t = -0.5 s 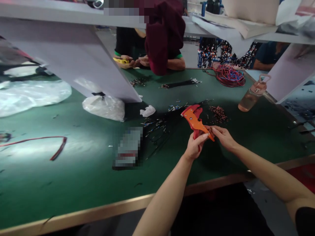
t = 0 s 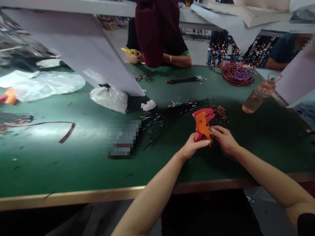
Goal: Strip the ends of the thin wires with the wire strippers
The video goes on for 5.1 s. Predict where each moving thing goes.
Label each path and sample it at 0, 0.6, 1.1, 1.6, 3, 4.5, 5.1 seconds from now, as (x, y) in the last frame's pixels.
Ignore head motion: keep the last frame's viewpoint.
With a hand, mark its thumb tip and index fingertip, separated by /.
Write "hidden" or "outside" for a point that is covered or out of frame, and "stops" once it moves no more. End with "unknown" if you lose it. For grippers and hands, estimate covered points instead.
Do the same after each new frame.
left hand: (210, 142)/(212, 134) (210, 145)/(212, 133) (204, 140)/(206, 130) (205, 141)/(207, 130) (205, 141)/(208, 133) (208, 138)/(203, 136) (210, 138)/(202, 140)
right hand: (210, 129)/(208, 130) (225, 123)/(222, 122) (219, 113)/(215, 116) (219, 115)/(214, 117) (216, 115)/(213, 118) stops

